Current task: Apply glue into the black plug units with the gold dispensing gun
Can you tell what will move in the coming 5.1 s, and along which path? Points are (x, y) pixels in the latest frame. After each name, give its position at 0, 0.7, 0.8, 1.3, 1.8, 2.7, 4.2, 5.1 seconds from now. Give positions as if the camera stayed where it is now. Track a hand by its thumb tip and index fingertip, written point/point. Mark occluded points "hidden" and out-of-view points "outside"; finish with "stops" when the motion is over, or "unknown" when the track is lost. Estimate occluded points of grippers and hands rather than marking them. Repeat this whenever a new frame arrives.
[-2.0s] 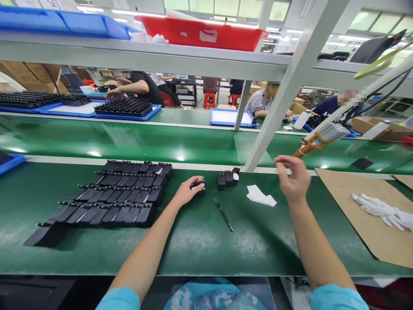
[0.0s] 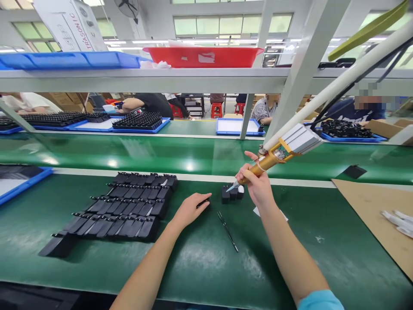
gold dispensing gun: (268, 161) (273, 162) (274, 162) (277, 167) (279, 167) (274, 170) (277, 167) (278, 167)
black plug unit: (203, 202) (206, 204) (203, 201) (194, 215) (133, 278) (170, 253) (70, 250) (70, 250)
black plug unit: (225, 195) (225, 195) (225, 195) (225, 195) (225, 195) (225, 195) (225, 195) (201, 204)
left hand: (208, 202)/(212, 196) (208, 198)/(209, 193) (200, 189)/(203, 187) (184, 199)/(195, 193) (122, 270)/(137, 245) (176, 251)/(176, 236) (159, 218)/(151, 201) (209, 206)/(209, 195)
right hand: (242, 169)/(246, 152) (248, 169)/(253, 153) (248, 168)/(254, 154) (248, 170)/(254, 159) (247, 173)/(254, 160) (246, 176)/(253, 161) (252, 170)/(259, 169) (250, 171)/(257, 161)

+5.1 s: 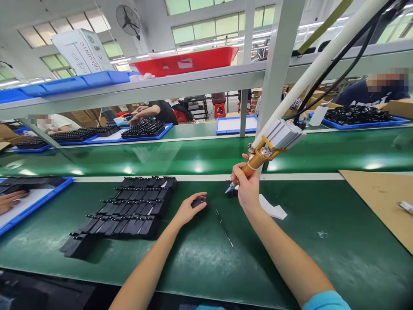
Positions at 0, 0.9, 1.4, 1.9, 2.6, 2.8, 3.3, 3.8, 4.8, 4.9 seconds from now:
gold dispensing gun: (257, 160) (257, 159) (252, 161) (248, 167) (247, 168) (246, 168) (245, 172) (249, 164) stops
black plug unit: (199, 202) (205, 209) (208, 210) (205, 206) (208, 205) (211, 208) (212, 210) (204, 204) stops
left hand: (205, 204)/(206, 194) (204, 205)/(206, 196) (211, 214)/(210, 206) (209, 210)/(208, 200) (213, 211)/(211, 200) (216, 213)/(214, 201) (217, 214)/(215, 201) (210, 208)/(210, 197) (207, 206)/(209, 203) (207, 206)/(209, 203)
right hand: (236, 167)/(244, 157) (238, 164)/(243, 158) (240, 170)/(237, 164) (239, 175)/(232, 169) (238, 177)/(232, 167) (236, 179)/(230, 170) (237, 183)/(227, 174) (248, 175)/(235, 166) (246, 172)/(236, 165) (247, 172)/(236, 164)

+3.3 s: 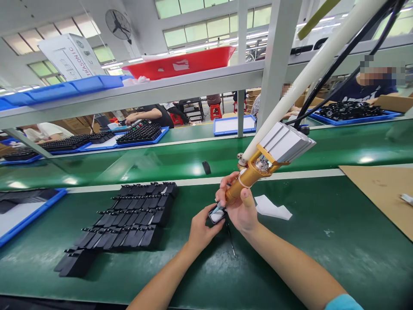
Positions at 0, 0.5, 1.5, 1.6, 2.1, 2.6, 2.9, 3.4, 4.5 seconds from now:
gold dispensing gun: (250, 176) (253, 166) (254, 165) (255, 165) (255, 165) (255, 166) (255, 166) (257, 164) (254, 167)
black plug unit: (216, 215) (207, 209) (204, 212) (205, 212) (207, 216) (195, 207) stops
black plug unit: (206, 167) (206, 167) (206, 167) (206, 167) (206, 167) (206, 167) (162, 169) (187, 165) (214, 238)
left hand: (221, 219)/(218, 206) (213, 213)/(213, 202) (210, 211)/(212, 208) (210, 211)/(211, 208) (211, 217)/(215, 207) (194, 193)/(186, 176) (167, 167)/(155, 160) (181, 170)/(180, 160) (214, 237)/(212, 215)
right hand: (243, 188)/(231, 178) (253, 178)/(239, 169) (251, 175)/(239, 168) (251, 175)/(239, 167) (252, 174)/(240, 167) (251, 176)/(240, 167) (248, 176)/(240, 166) (249, 173)/(242, 164) (238, 178)/(237, 175)

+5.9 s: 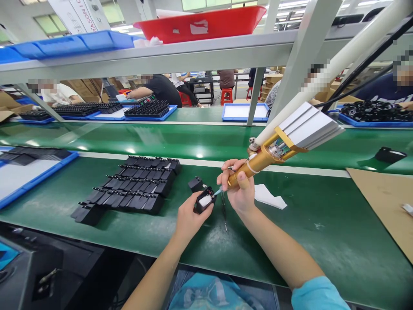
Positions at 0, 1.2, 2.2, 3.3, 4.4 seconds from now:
black plug unit: (196, 185) (196, 185) (196, 185) (197, 183) (111, 241)
black plug unit: (205, 201) (214, 200) (201, 207) (207, 198) hidden
left hand: (210, 204)/(206, 194) (219, 204)/(215, 189) (208, 204)/(211, 198) (208, 198)/(207, 188) (114, 223)/(137, 200)
right hand: (239, 172)/(234, 170) (242, 180)/(234, 170) (245, 177)/(236, 162) (243, 173)/(237, 160) (243, 172)/(241, 157)

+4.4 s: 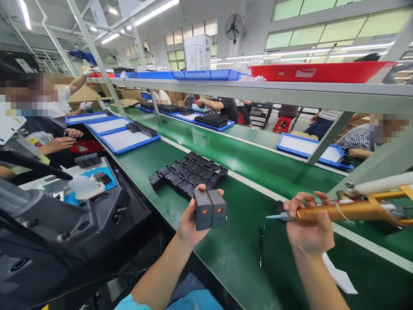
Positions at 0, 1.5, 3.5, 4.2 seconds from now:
gold dispensing gun: (361, 209) (347, 211) (342, 199) (357, 206)
black plug unit: (203, 209) (163, 188) (175, 183) (175, 183)
black plug unit: (217, 208) (170, 192) (177, 187) (177, 187)
black plug unit: (279, 209) (279, 209) hidden (251, 210)
left hand: (193, 197)/(205, 188) (173, 193)/(172, 183) unknown
right hand: (319, 211)/(318, 195) (318, 211)/(317, 195) (316, 201)/(313, 194) (322, 202)/(323, 194)

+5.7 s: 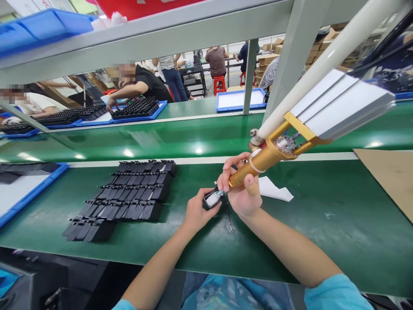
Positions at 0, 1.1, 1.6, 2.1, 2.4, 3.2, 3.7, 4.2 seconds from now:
gold dispensing gun: (268, 157) (268, 153) (268, 153) (266, 153) (266, 153) (268, 150) (277, 138) (275, 137)
black plug unit: (212, 199) (213, 198) (212, 193) (211, 196) (211, 196) (217, 202) (188, 186) (186, 189)
left hand: (218, 202)/(214, 191) (218, 203)/(214, 194) (218, 195)/(219, 186) (215, 196)/(216, 184) (212, 197)/(220, 190) (219, 202)/(223, 193) (195, 182)/(187, 170) (234, 178)/(229, 162)
right hand: (246, 174)/(239, 159) (254, 172)/(242, 156) (251, 168)/(243, 153) (249, 166)/(243, 152) (248, 166)/(242, 152) (248, 164)/(243, 150) (257, 149)/(257, 137) (255, 148)/(257, 137)

